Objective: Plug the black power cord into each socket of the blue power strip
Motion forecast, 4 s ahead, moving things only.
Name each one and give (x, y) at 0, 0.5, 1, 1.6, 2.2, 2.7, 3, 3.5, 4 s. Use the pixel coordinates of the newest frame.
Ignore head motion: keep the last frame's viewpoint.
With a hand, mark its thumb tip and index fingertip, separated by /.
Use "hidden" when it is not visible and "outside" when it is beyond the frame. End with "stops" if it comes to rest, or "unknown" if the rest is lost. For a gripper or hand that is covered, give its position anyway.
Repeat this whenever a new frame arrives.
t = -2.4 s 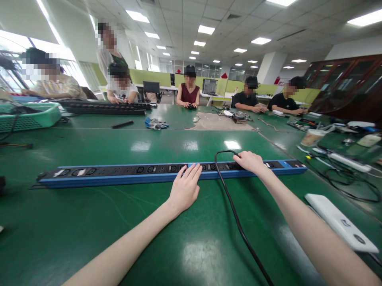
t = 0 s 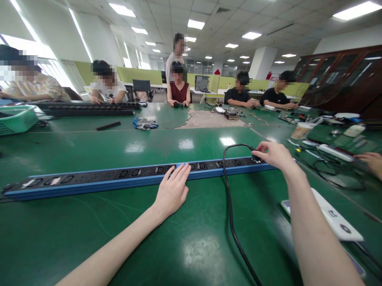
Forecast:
black power cord: (230, 200) (225, 199) (240, 206) (263, 215) (264, 214) (265, 213) (265, 212) (269, 208) (301, 210)
left hand: (184, 184)/(194, 167) (184, 184)/(194, 167) (185, 184)/(194, 167) (211, 184)/(219, 168) (223, 184)/(230, 167) stops
right hand: (254, 152)/(259, 152) (263, 144)/(262, 145) unknown

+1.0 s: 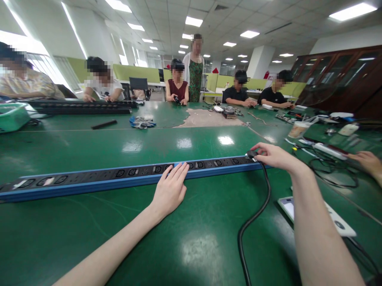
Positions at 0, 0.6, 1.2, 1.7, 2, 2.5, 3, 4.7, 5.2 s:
black power cord: (238, 204) (261, 213) (261, 212) (262, 210) (262, 209) (266, 205) (297, 207) hidden hidden
left hand: (183, 183)/(192, 166) (209, 183)/(217, 167) (221, 183)/(228, 166) stops

